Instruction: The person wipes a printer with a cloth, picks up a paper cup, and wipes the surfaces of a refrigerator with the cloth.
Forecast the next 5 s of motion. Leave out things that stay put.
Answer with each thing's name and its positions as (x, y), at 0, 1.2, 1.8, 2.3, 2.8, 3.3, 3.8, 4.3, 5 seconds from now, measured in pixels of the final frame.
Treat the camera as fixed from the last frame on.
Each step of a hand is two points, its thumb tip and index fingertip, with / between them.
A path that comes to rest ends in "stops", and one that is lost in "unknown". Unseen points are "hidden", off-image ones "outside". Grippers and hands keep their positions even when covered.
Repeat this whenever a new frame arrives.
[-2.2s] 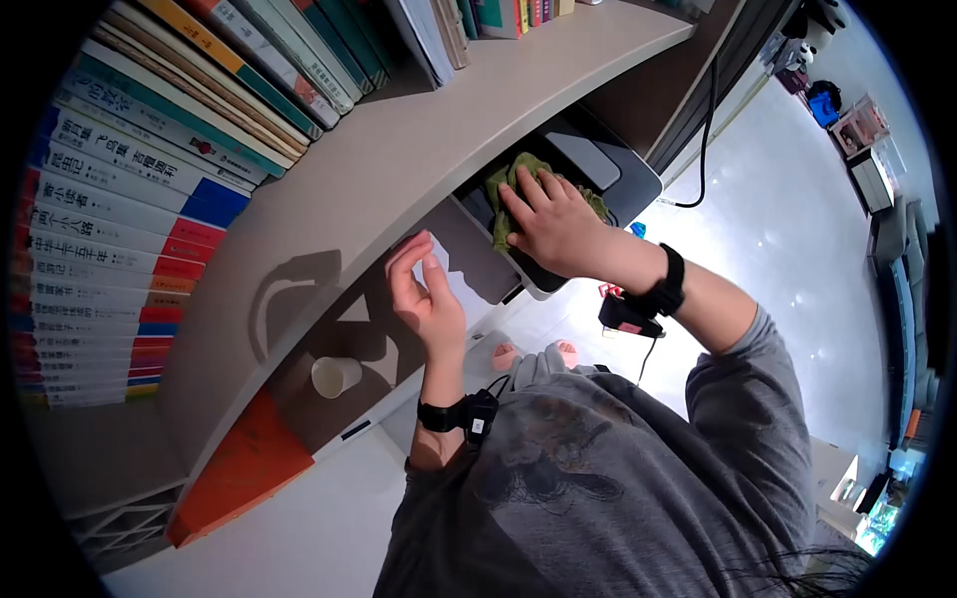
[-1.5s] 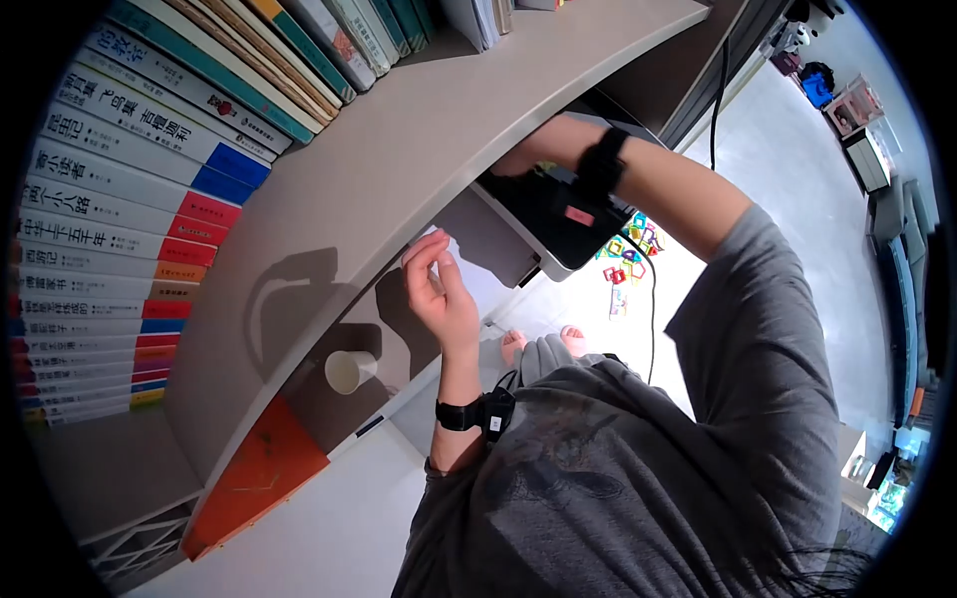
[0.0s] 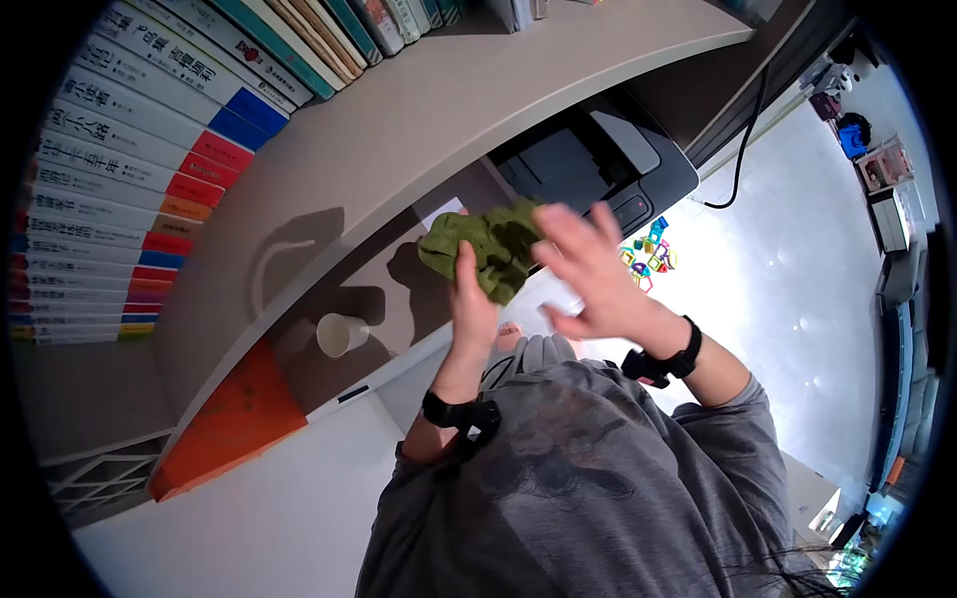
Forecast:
green cloth: (481, 247) (515, 190) (539, 272) (603, 300) (592, 251) (624, 243) (681, 200) (663, 192) (599, 257)
left hand: (464, 237)/(470, 206) (524, 209)/(495, 179) (567, 278)/(522, 259) (630, 333)/(628, 268) (619, 250)/(627, 191) (634, 262)/(636, 193) (642, 259)/(630, 182) (625, 259)/(614, 171) (611, 261)/(630, 181)
right hand: (551, 297)/(533, 238) (602, 215)/(614, 168) (615, 229)/(618, 180) (614, 330)/(637, 267) (561, 263)/(595, 234) (589, 255)/(634, 227) (675, 202)/(690, 184) (637, 218)/(667, 184) (564, 263)/(607, 238)

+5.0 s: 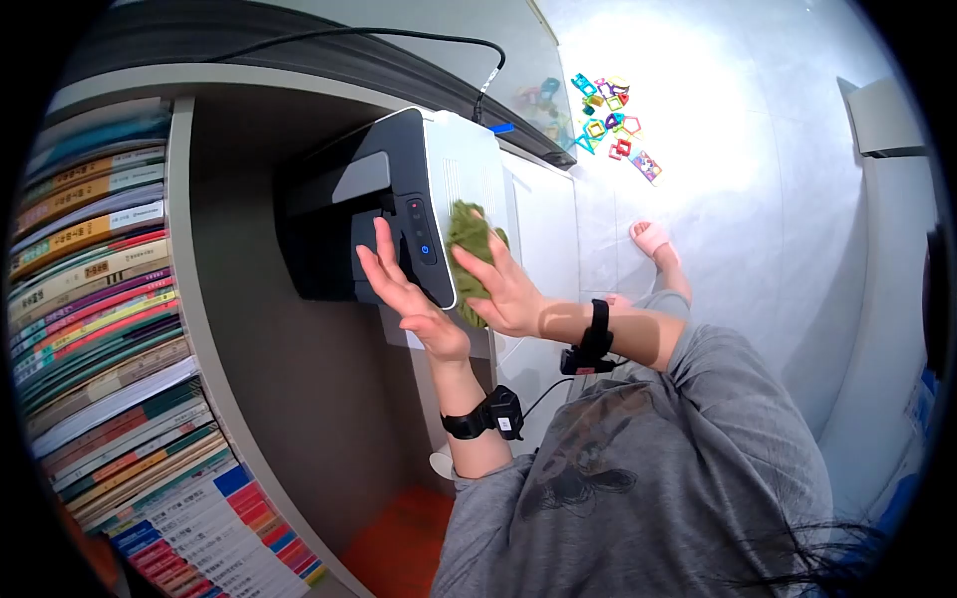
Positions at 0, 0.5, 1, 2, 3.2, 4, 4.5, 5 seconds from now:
green cloth: (473, 257) (491, 167) (464, 228) (519, 238) (510, 245) (509, 238) stops
left hand: (401, 325)/(362, 234) (404, 323)/(364, 235) (405, 324)/(366, 235) (404, 318)/(408, 224) (406, 316)/(408, 220) unknown
right hand: (463, 294)/(448, 246) (485, 172)/(487, 134) (455, 273)/(447, 221) (506, 245)/(509, 234) (503, 261)/(506, 254) (508, 261)/(505, 250) (508, 255)/(504, 248) (508, 251)/(504, 245)

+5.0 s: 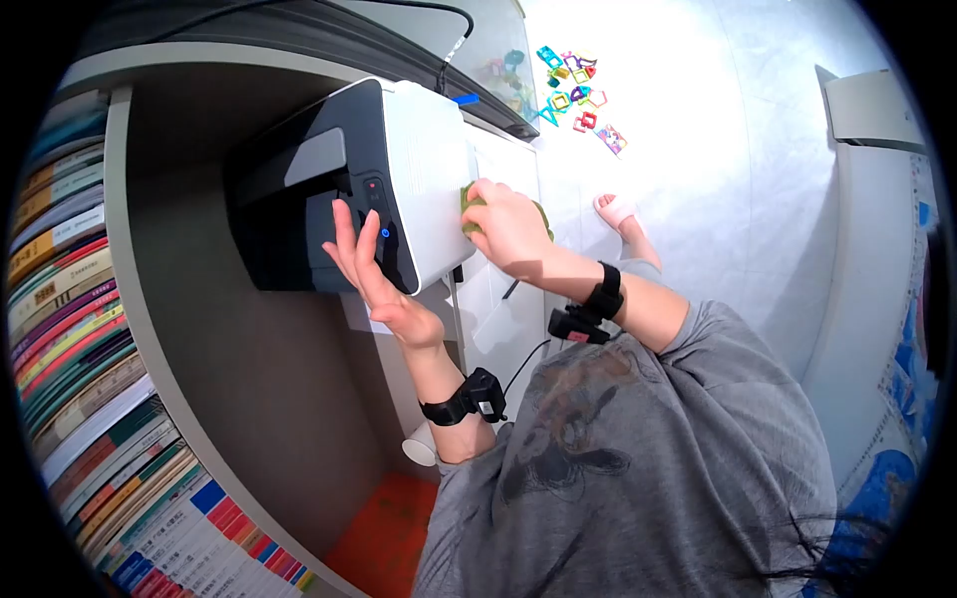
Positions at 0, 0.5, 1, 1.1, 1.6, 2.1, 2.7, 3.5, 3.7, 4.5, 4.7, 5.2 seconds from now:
green cloth: (474, 211) (474, 213) (482, 203) (489, 225) (478, 220) (482, 223) (474, 213) (473, 213) (473, 215) (497, 232) (494, 257) (475, 252)
right hand: (473, 229)/(469, 223) (471, 233)/(468, 225) (473, 219)/(475, 207) (477, 222)/(479, 210) (469, 231)/(471, 222) (471, 229)/(475, 220) (472, 233)/(474, 224) (473, 232)/(470, 226) (472, 232)/(470, 227) (479, 220)/(481, 211) (479, 249)/(479, 236) (461, 266)/(466, 255)

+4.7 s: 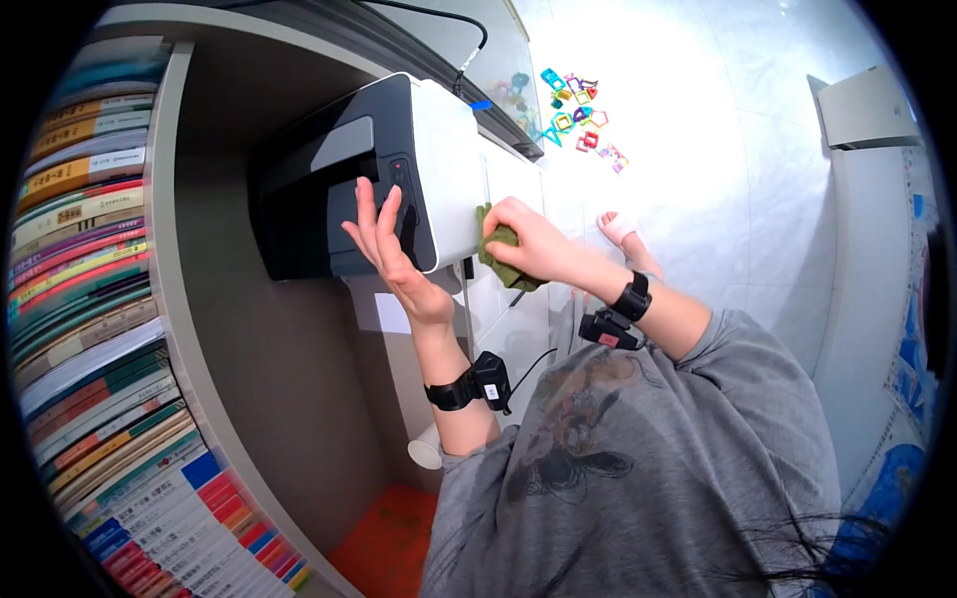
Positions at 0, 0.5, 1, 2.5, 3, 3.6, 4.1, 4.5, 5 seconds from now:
green cloth: (504, 250) (487, 244) (468, 237) (455, 199) (456, 208) (473, 173) (465, 181) (465, 181) (465, 161)
right hand: (490, 241)/(490, 230) (473, 257)/(478, 246) (458, 262)/(464, 250) (453, 242)/(452, 232) (452, 241)/(454, 233) (461, 187)/(465, 175) (457, 223)/(458, 210) (458, 221)/(456, 207) (457, 198)/(457, 187)

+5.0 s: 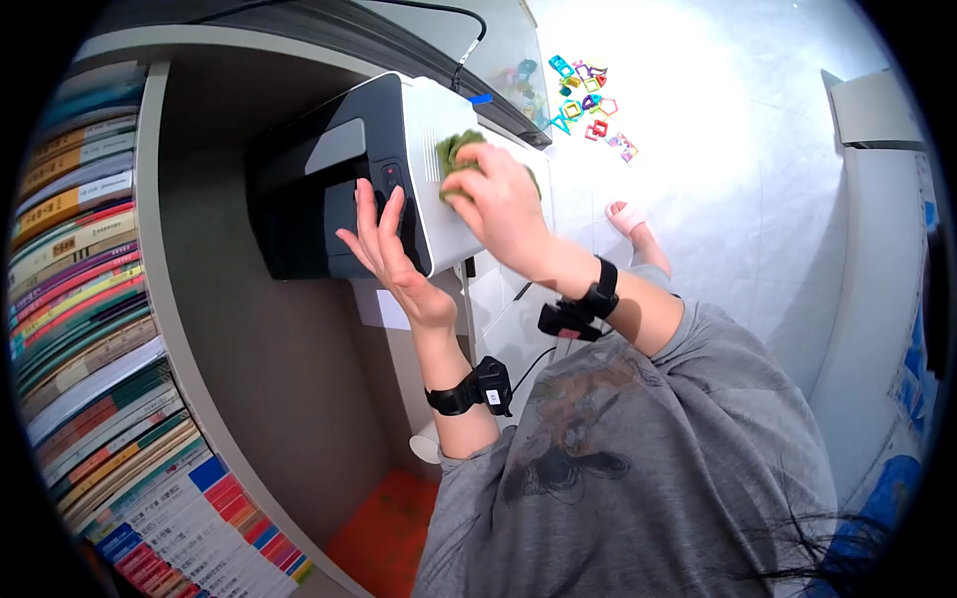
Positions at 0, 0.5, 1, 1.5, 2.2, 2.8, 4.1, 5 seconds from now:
green cloth: (462, 161) (461, 201) (459, 185) (450, 153) (449, 166) (459, 155) (460, 154) (459, 193)
right hand: (455, 200)/(454, 189) (457, 236)/(456, 225) (453, 222)/(453, 212) (444, 190)/(442, 181) (444, 208)/(442, 197) (446, 194)/(448, 186) (453, 186)/(456, 178) (461, 224)/(462, 213)

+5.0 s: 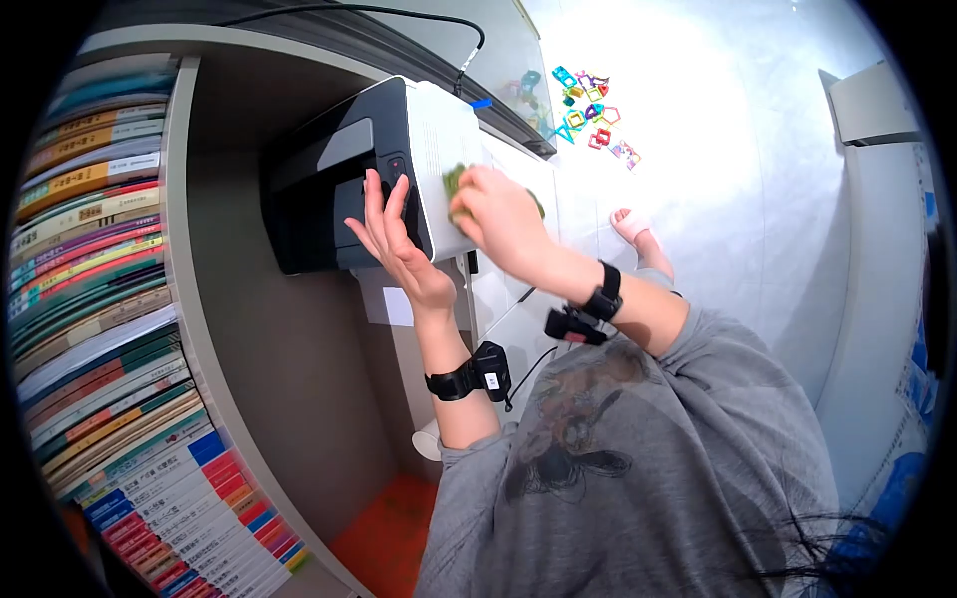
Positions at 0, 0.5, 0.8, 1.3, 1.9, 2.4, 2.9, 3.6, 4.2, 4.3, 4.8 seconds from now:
green cloth: (459, 188) (461, 204) (458, 205) (452, 203) (461, 205) (451, 201) (453, 202) (454, 210) (450, 170) (451, 161) (457, 208)
right hand: (461, 217)/(461, 207) (459, 236)/(458, 227) (457, 238)/(457, 230) (454, 241)/(451, 233) (465, 241)/(461, 232) (456, 241)/(452, 234) (457, 244)/(453, 235) (458, 249)/(453, 240) (446, 199)/(447, 189) (447, 188)/(448, 178) (458, 236)/(459, 227)

